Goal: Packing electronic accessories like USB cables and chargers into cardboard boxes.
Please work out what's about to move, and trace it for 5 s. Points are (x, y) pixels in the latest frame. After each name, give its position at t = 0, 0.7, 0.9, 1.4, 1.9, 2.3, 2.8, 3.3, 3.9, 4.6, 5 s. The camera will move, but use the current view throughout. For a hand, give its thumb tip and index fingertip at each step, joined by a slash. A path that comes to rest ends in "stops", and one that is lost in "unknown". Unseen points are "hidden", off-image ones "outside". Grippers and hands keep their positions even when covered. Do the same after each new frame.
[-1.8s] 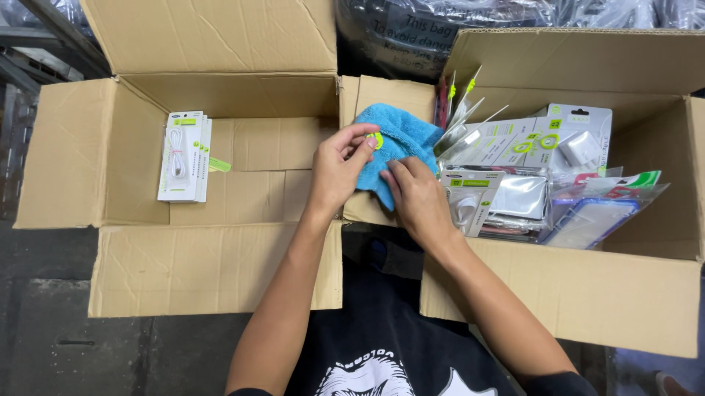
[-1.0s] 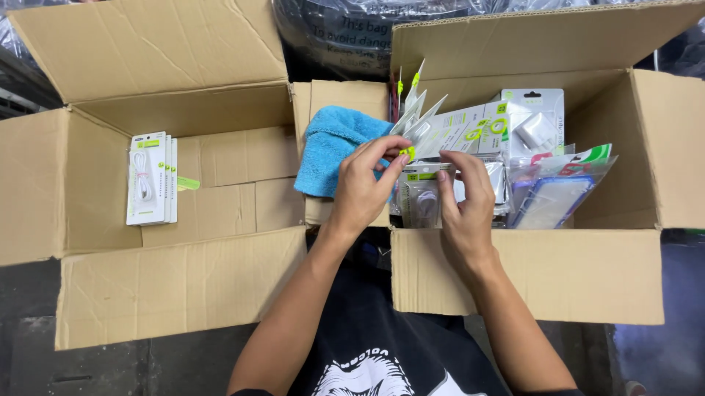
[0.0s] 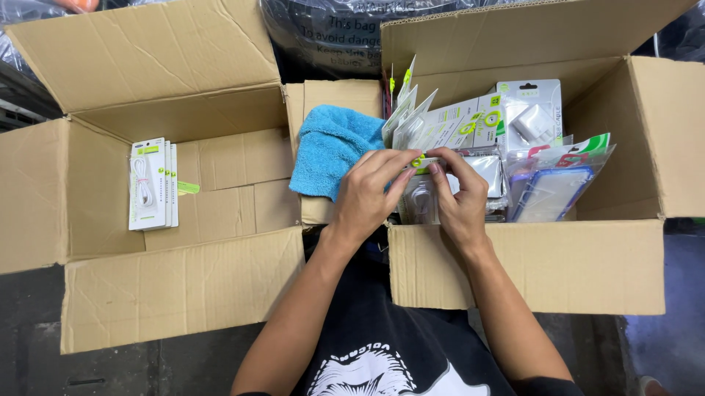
blue microfiber cloth: (332, 150) (332, 150) (332, 150) (332, 150) (339, 153) (338, 147) (378, 144) stops
white and green backing card: (148, 184) (148, 184) (148, 184) (148, 184) (148, 184) (148, 184) (148, 184) (152, 178) (155, 175) (165, 176) (164, 170)
white cable in clear blister: (143, 184) (143, 184) (143, 184) (143, 184) (143, 184) (143, 184) (143, 184) (142, 174) (148, 170) (163, 167) (168, 157)
left hand: (409, 173)/(417, 151) (400, 171)/(403, 155) (402, 170)/(403, 156) (407, 171)/(409, 158) (317, 161)/(291, 141) (292, 165)/(291, 149) (199, 172)/(196, 159) (144, 190)/(141, 182) (154, 190)/(152, 178) (156, 189)/(153, 181) (140, 174)/(121, 156)
right hand: (432, 165)/(434, 152) (426, 167)/(426, 156) (427, 166)/(427, 154) (426, 168)/(425, 155) (368, 182)/(364, 162) (295, 186)/(289, 159) (214, 173)/(214, 148) (172, 188)/(177, 185) (167, 180)/(170, 185) (166, 183)/(171, 182) (163, 179)/(165, 175)

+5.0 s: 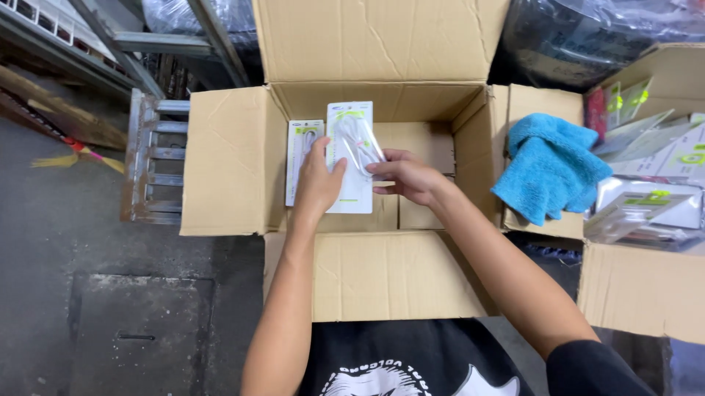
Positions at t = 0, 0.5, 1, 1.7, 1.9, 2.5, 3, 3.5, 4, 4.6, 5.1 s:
white and green backing card: (349, 157) (498, 161) (574, 170) (578, 165) (582, 168) (580, 159) (580, 163) (584, 163) (584, 164) (604, 165) (604, 165)
white cable in clear blister: (360, 146) (512, 155) (585, 167) (594, 164) (595, 168) (593, 164) (592, 168) (589, 164) (587, 165) (607, 156) (591, 143)
left hand: (343, 161)/(327, 139) (491, 169)/(471, 132) (575, 182)/(568, 178) (585, 171)/(575, 169) (589, 176)/(582, 162) (593, 178)/(581, 166) (590, 178)/(582, 167) (592, 173)/(592, 160) (588, 168)/(580, 148) (617, 178)/(613, 161) (597, 168)/(577, 152)
right hand: (371, 169)/(366, 164) (507, 194)/(511, 178) (580, 199)/(585, 175) (592, 179)/(589, 180) (590, 181)/(587, 186) (589, 185)/(588, 186) (588, 184)/(588, 186) (585, 183)/(586, 185) (586, 180)/(585, 183) (597, 178)/(598, 177) (610, 185)/(626, 158)

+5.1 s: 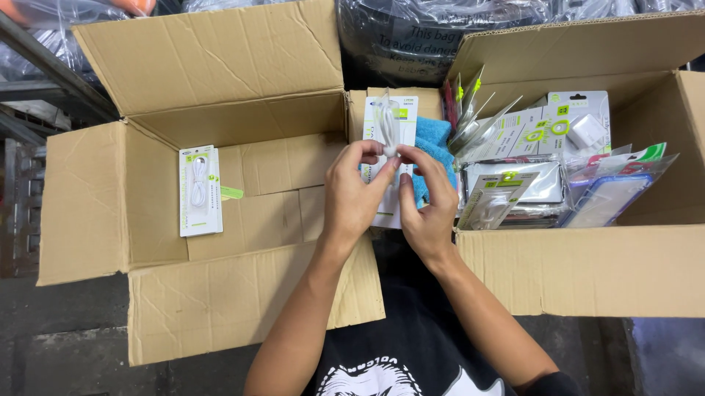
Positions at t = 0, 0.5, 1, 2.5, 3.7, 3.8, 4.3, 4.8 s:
white and green backing card: (391, 162) (387, 162) (392, 160) (392, 180) (392, 186) stops
white cable in clear blister: (389, 137) (344, 130) (358, 149) (367, 108) (363, 106) (365, 108) (369, 110) (366, 124)
left hand: (396, 160)/(381, 147) (344, 140)/(341, 127) (355, 154)/(360, 150) (366, 124)/(366, 113) (363, 111)/(362, 116) (365, 113)/(363, 118) (372, 118)/(372, 113) (365, 129)/(368, 130)
right hand: (407, 175)/(406, 149) (396, 176)/(430, 137) (409, 174)/(425, 149) (412, 178)/(411, 162) stops

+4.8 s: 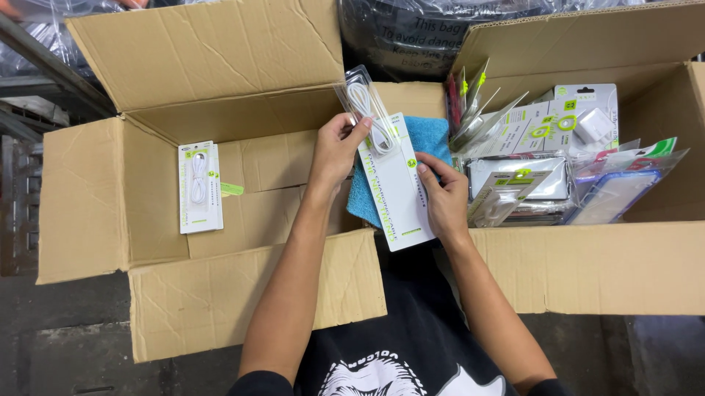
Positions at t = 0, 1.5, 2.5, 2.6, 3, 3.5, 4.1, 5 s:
white and green backing card: (397, 181) (381, 167) (370, 148) (364, 144) (352, 134) (356, 130) (360, 120) (374, 141)
white cable in clear blister: (369, 114) (345, 114) (349, 125) (354, 127) (323, 119) (338, 126) (368, 131) (391, 159)
left hand: (368, 119)/(371, 120) (351, 127)/(348, 115) (359, 142)/(307, 94) (364, 143)/(313, 95) (333, 133)/(274, 91) (343, 139)/(287, 100) (374, 143)/(323, 99) (351, 133)/(344, 116)
right hand: (419, 166)/(413, 156) (376, 199)/(411, 144) (388, 202)/(407, 131) (385, 197)/(407, 126) (385, 198)/(428, 123) (392, 192)/(427, 134) (391, 187)/(430, 131) (387, 202)/(430, 138)

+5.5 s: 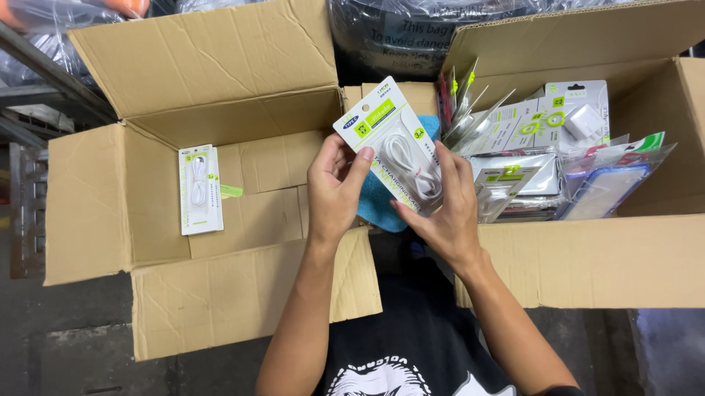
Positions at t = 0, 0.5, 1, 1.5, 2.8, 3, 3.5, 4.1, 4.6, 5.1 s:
small yellow sticker: (511, 169) (511, 169) (534, 170) (559, 171) (568, 174) stops
packaged white cable: (498, 195) (498, 195) (482, 199) (526, 196) (550, 198) stops
white and green backing card: (391, 146) (427, 138) (482, 134) (495, 180) (503, 196) stops
white cable in clear blister: (408, 167) (447, 163) (500, 158) (499, 193) (495, 204) stops
white cable in clear blister: (198, 187) (198, 187) (198, 187) (198, 187) (198, 187) (198, 187) (204, 185) (234, 182) (292, 154) (312, 162)
left hand: (366, 151)/(365, 136) (408, 139)/(399, 116) (469, 133)/(464, 115) (498, 164)/(498, 148) (425, 169)/(418, 149) (345, 170)/(341, 154) (234, 181)/(229, 177) (228, 186)/(227, 185) (285, 183)/(274, 175) (237, 177)/(221, 159)
right hand: (395, 204)/(440, 142) (434, 202)/(500, 137) (546, 181)/(545, 166) (595, 178)/(589, 162) (495, 183)/(495, 169) (395, 188)/(390, 178) (281, 183)/(277, 173) (283, 198)/(282, 190) (291, 166)/(290, 171) (320, 160)/(315, 152)

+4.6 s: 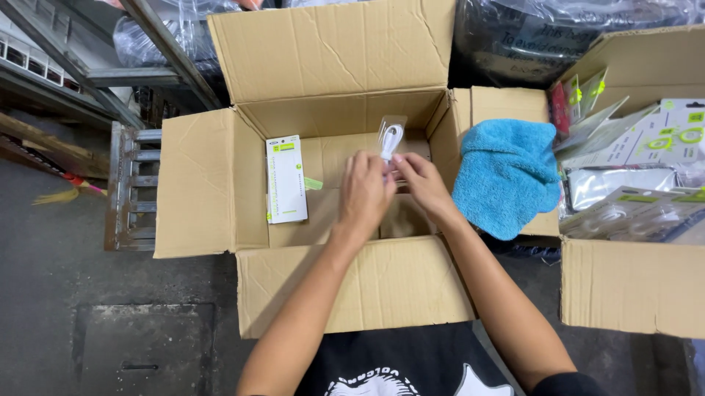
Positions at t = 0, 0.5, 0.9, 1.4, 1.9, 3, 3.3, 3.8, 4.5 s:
white and green backing card: (286, 179) (286, 179) (290, 178) (317, 173) (407, 156) (570, 145) (585, 150) (622, 169) (608, 180)
white cable in clear blister: (389, 148) (406, 159) (405, 163) (403, 166) (446, 161) hidden hidden (539, 152) (539, 152)
left hand: (390, 177)/(379, 169) (328, 167)/(313, 147) (318, 193)/(289, 175) (337, 193)/(305, 171) (416, 194)/(389, 153) (571, 192)/(541, 141) (501, 160)/(470, 135) (477, 170)/(474, 144) (556, 159)/(541, 137)
right hand: (393, 161)/(387, 165) (423, 157)/(416, 149) (419, 161)/(414, 152) (417, 162)/(412, 153) (465, 169)/(461, 147) (570, 176)/(567, 159) (604, 170)/(592, 159) (641, 193)/(629, 180) (626, 201)/(616, 185)

